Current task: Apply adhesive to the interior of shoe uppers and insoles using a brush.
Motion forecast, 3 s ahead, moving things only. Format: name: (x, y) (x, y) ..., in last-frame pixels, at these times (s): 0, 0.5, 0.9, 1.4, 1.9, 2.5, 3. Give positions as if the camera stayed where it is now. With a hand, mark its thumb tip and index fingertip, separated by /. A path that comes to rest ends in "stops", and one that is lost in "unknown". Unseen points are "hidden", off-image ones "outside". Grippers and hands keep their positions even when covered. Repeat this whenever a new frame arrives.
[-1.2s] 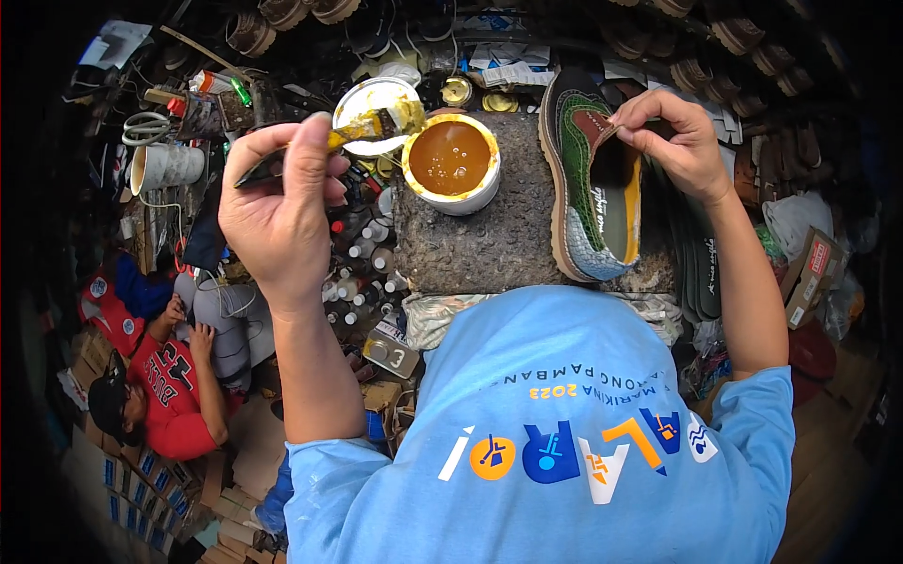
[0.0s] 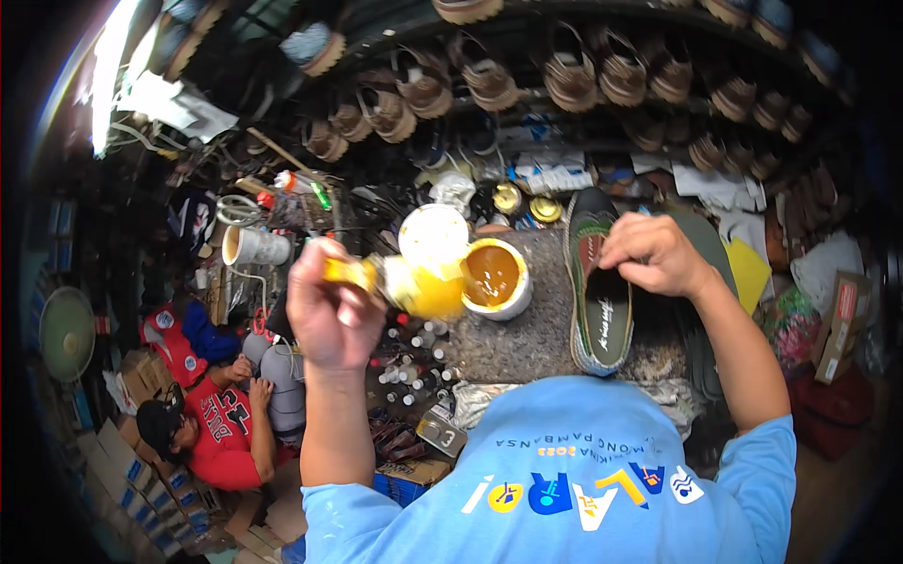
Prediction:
yellow-handled glue brush: (378, 278) (332, 265) (593, 328) (603, 305) (602, 323) (601, 336) (600, 301)
left hand: (311, 247)/(334, 253) (242, 316)/(260, 263) (579, 352)/(591, 331) (601, 321)/(608, 312) (594, 337)/(602, 330) (591, 348)/(598, 344) (601, 302)/(599, 301)
right hand: (623, 269)/(610, 263) (630, 273)/(611, 263) (628, 275)/(604, 266) (633, 273)/(604, 270) (628, 276)/(601, 270) (610, 274)/(584, 264) (632, 276)/(604, 269)

